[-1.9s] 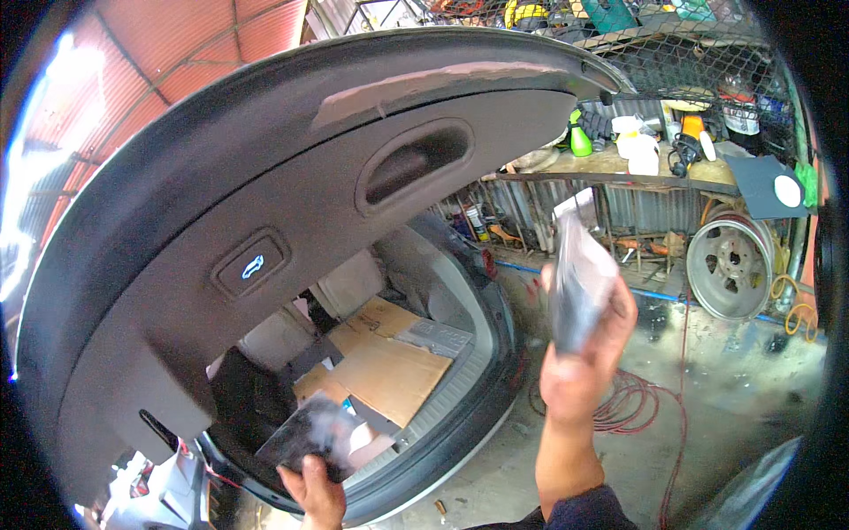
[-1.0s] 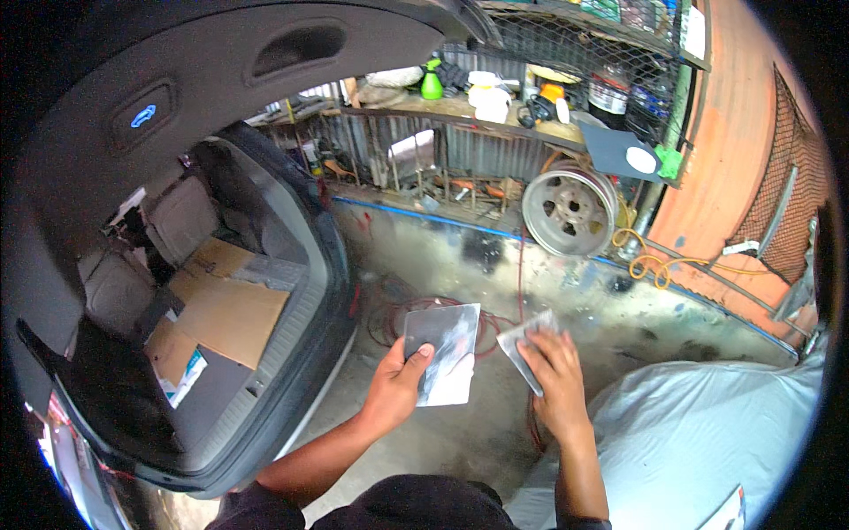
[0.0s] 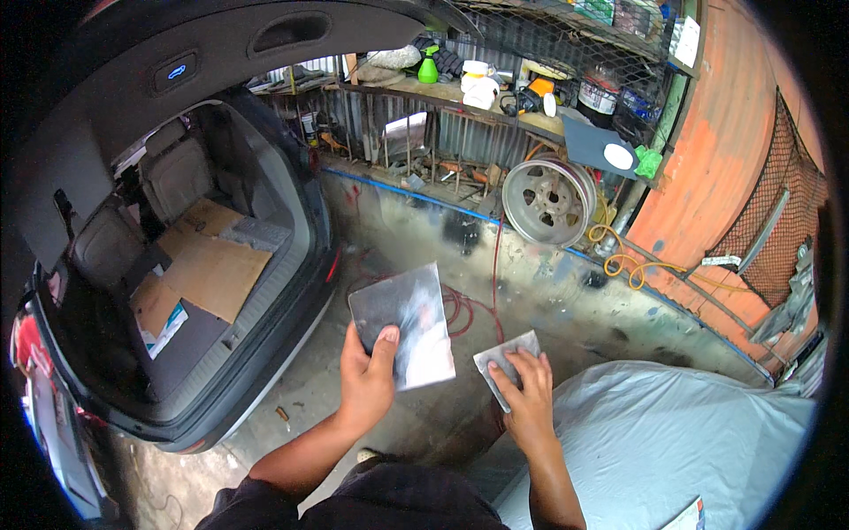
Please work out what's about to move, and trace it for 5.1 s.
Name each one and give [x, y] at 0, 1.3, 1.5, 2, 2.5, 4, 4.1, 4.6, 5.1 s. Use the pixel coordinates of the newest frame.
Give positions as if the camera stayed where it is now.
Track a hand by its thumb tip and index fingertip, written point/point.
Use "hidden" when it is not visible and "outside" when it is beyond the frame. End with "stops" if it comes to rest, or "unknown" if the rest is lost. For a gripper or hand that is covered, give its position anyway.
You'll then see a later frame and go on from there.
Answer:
metal putty spreader: [403, 327] [205, 337] [187, 350] [186, 357] [193, 342] [236, 345] [255, 332] [400, 288] [414, 354]
metal putty spreader: [511, 367] [332, 76] [306, 37] [310, 26] [345, 17] [406, 38] [426, 82] [435, 302] [504, 362]
left hand: [391, 329]/[387, 313] [194, 349]/[180, 332] [176, 366]/[161, 352] [175, 373]/[162, 360] [183, 357]/[168, 343] [222, 362]/[210, 350] [242, 343]/[231, 330] [388, 279]/[387, 276] [399, 343]/[400, 332]
right hand: [507, 392]/[489, 370] [295, 144]/[328, 59] [269, 100]/[295, 19] [269, 74]/[297, 5] [303, 57]/outside [378, 58]/[406, 23] [404, 105]/[438, 69] [444, 342]/[430, 304] [508, 374]/[510, 362]

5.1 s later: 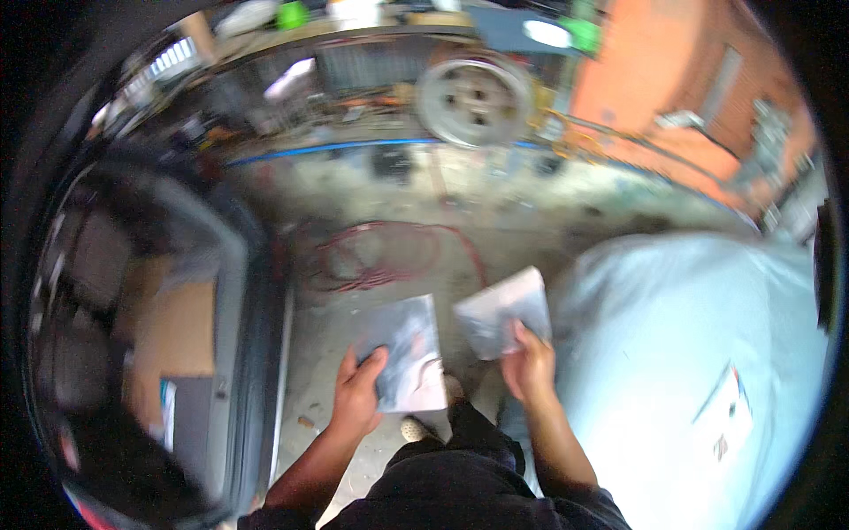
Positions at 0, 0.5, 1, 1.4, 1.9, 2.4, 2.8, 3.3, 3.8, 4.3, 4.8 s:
metal putty spreader: [401, 354] [511, 410] [508, 404] [483, 399] [465, 404] [396, 441] [279, 486] [216, 461] [228, 494] [222, 510] [221, 529]
metal putty spreader: [505, 314] [531, 348] [520, 348] [482, 338] [450, 341] [363, 373] [213, 438] [151, 429] [175, 474] [171, 492] [171, 514]
small black rubber squeegee: [723, 405] [723, 405] [723, 405] [732, 398] [736, 383] [568, 394] [363, 499] [332, 402] outside outside hidden
left hand: [378, 351]/[374, 333] [504, 405]/[504, 378] [507, 400]/[489, 380] [477, 404]/[457, 382] [457, 412]/[439, 389] [381, 453]/[368, 426] [270, 499]/[262, 474] [209, 474]/[192, 454] [224, 508]/[205, 497] [217, 524]/[202, 517] outside
right hand: [516, 329]/[511, 309] [557, 370]/[514, 361] [727, 402]/[723, 418] [734, 398]/[733, 413] [735, 379]/[738, 372] [572, 409]/[581, 394] [380, 510]/[362, 519] [334, 436]/[323, 418] outside unknown

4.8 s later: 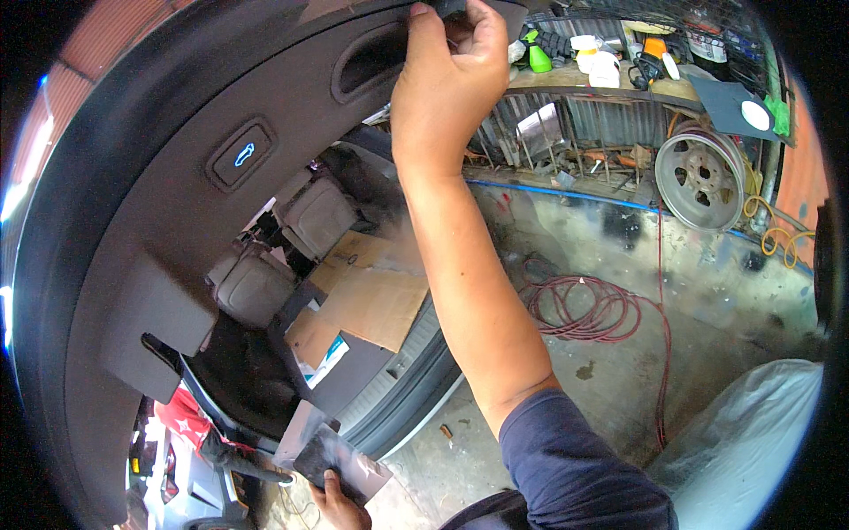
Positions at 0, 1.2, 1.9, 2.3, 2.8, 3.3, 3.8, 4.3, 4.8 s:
metal putty spreader: [341, 466] [346, 461] [341, 466] [340, 465] [365, 448] [382, 440] stops
metal putty spreader: [304, 432] [310, 424] [305, 429] [303, 427] [328, 410] [347, 401] [344, 402] [340, 403] [349, 400]
small black rubber squeegee: [447, 7] [514, 13] [433, 16] [364, 26] [552, 28] outside outside outside [505, 133]
left hand: [330, 470]/[326, 466] [333, 470]/[322, 456] [329, 475]/[315, 460] [326, 475]/[313, 462] [351, 457]/[340, 441] [366, 449]/[356, 433] [361, 450]/[354, 435] [354, 449]/[347, 432] [362, 447]/[357, 427]
right hand: [424, 4]/outside [490, 15]/[494, 12] [413, 12]/[416, 8] [346, 46]/[369, 22] [541, 39]/[540, 32] [521, 2]/outside outside outside [487, 170]/[500, 119]

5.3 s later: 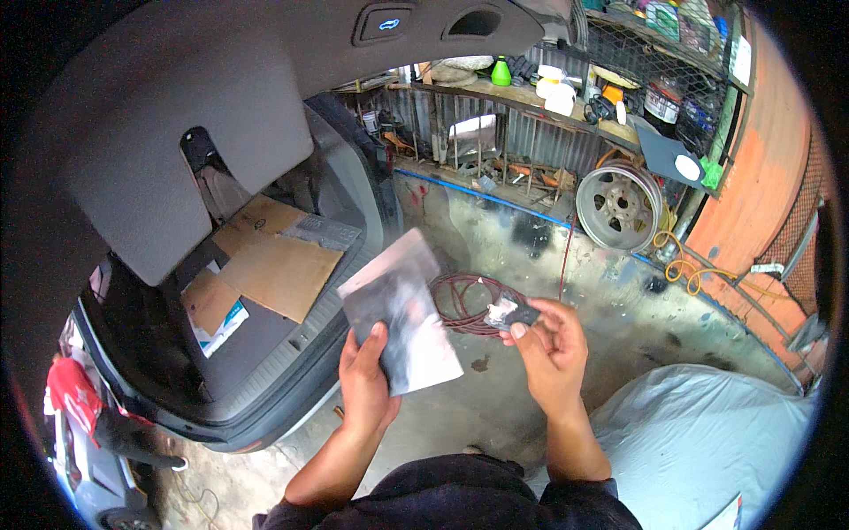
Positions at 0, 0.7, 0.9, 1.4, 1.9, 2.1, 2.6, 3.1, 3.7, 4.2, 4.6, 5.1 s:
metal putty spreader: [403, 330] [442, 331] [473, 345] [485, 349] [414, 348] [371, 355] [287, 383] [277, 385] [273, 403] [279, 408] stops
metal putty spreader: [386, 265] [413, 255] [439, 279] [461, 286] [398, 280] [354, 294] [274, 333] [259, 331] [252, 349] stops
small black rubber squeegee: [511, 314] [533, 315] [530, 302] [526, 291] [538, 217] [541, 99] [561, 34] [542, 18] outside [503, 7] outside [515, 7]
left hand: [377, 329]/[378, 313] [426, 329]/[424, 308] [456, 337]/[455, 320] [468, 342]/[463, 325] [402, 347]/[394, 332] [358, 357]/[347, 340] [281, 385]/[270, 374] [269, 386]/[256, 382] [264, 411]/[255, 401] [271, 414]/[261, 401] stops
right hand: [510, 333]/[523, 301] [539, 332]/[535, 306] [544, 308]/[538, 281] [541, 304]/[536, 285] [537, 225]/[540, 211] [537, 110]/[547, 104] [550, 35]/[557, 39] [524, 14]/[542, 21] [411, 26]/outside [458, 15]/[520, 10] [441, 13]/outside [463, 15]/[519, 6]

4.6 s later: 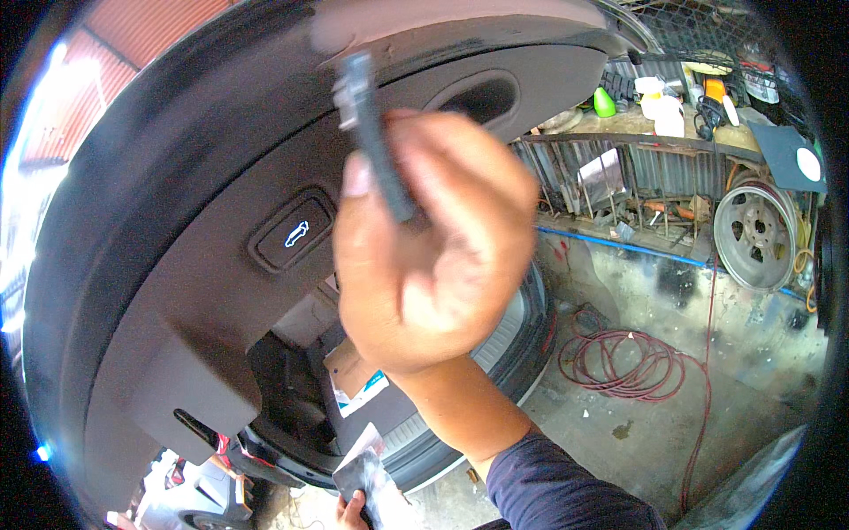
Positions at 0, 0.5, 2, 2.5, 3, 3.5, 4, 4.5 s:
metal putty spreader: [371, 490] [372, 490] [405, 484] [454, 484] [445, 486] [448, 501] [448, 522] [447, 528]
metal putty spreader: [361, 444] [361, 442] [397, 432] [450, 434] [444, 434] [442, 448] [440, 467] [439, 473]
small black rubber squeegee: [374, 135] [459, 94] [644, 126] [691, 137] [648, 57] [637, 55] [618, 54] [591, 102]
left hand: [361, 495]/[359, 481] [361, 494]/[358, 479] [393, 486]/[391, 469] [439, 487]/[442, 470] [429, 486]/[432, 470] [432, 505]/[431, 486] [430, 526]/[426, 507] outside/[427, 513]
right hand: [347, 189]/[395, 119] [388, 163]/[455, 96] [636, 141]/[653, 119] [688, 160]/[694, 134] [647, 78]/[650, 54] [652, 57]/[650, 52] [638, 58]/[626, 44] [638, 97]/[603, 24]

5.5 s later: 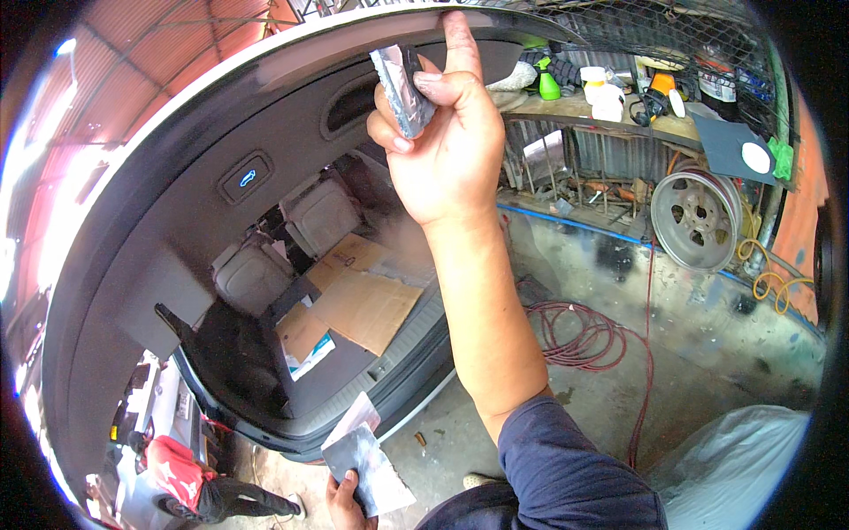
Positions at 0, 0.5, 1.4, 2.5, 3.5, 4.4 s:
metal putty spreader: [367, 470] [362, 478] [362, 495] [373, 507] [317, 491] [312, 499]
metal putty spreader: [354, 415] [347, 422] [343, 441] [399, 464] [312, 441] [297, 449]
small black rubber squeegee: [402, 90] [350, 120] [215, 336] [412, 521] [260, 210] [214, 207]
left hand: [355, 477]/[350, 458] [348, 484]/[344, 466] [350, 498]/[345, 481] [357, 497]/[378, 486] [311, 499]/[307, 484] [307, 510]/[301, 497]
right hand: [450, 84]/[440, 10] [373, 117]/[391, 40] [251, 338]/[251, 156] [421, 527]/[393, 489] [292, 212]/[355, 68] [248, 200]/[306, 59]

